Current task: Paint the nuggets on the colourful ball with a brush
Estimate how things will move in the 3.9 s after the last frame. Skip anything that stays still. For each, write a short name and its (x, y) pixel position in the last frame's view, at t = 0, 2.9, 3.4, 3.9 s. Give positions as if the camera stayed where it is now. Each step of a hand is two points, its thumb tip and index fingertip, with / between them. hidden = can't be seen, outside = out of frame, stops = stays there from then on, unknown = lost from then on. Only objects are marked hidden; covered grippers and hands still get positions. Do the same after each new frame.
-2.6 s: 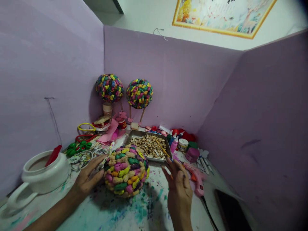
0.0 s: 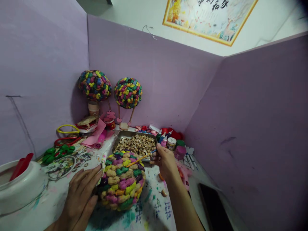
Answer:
thin paintbrush: (143, 158) (188, 163) (190, 164) (178, 161)
left hand: (93, 194)/(100, 174) (90, 187)/(95, 168) unknown
right hand: (155, 139)/(155, 149) (194, 158)/(189, 161) (200, 162)/(194, 166) (176, 155)/(175, 165)

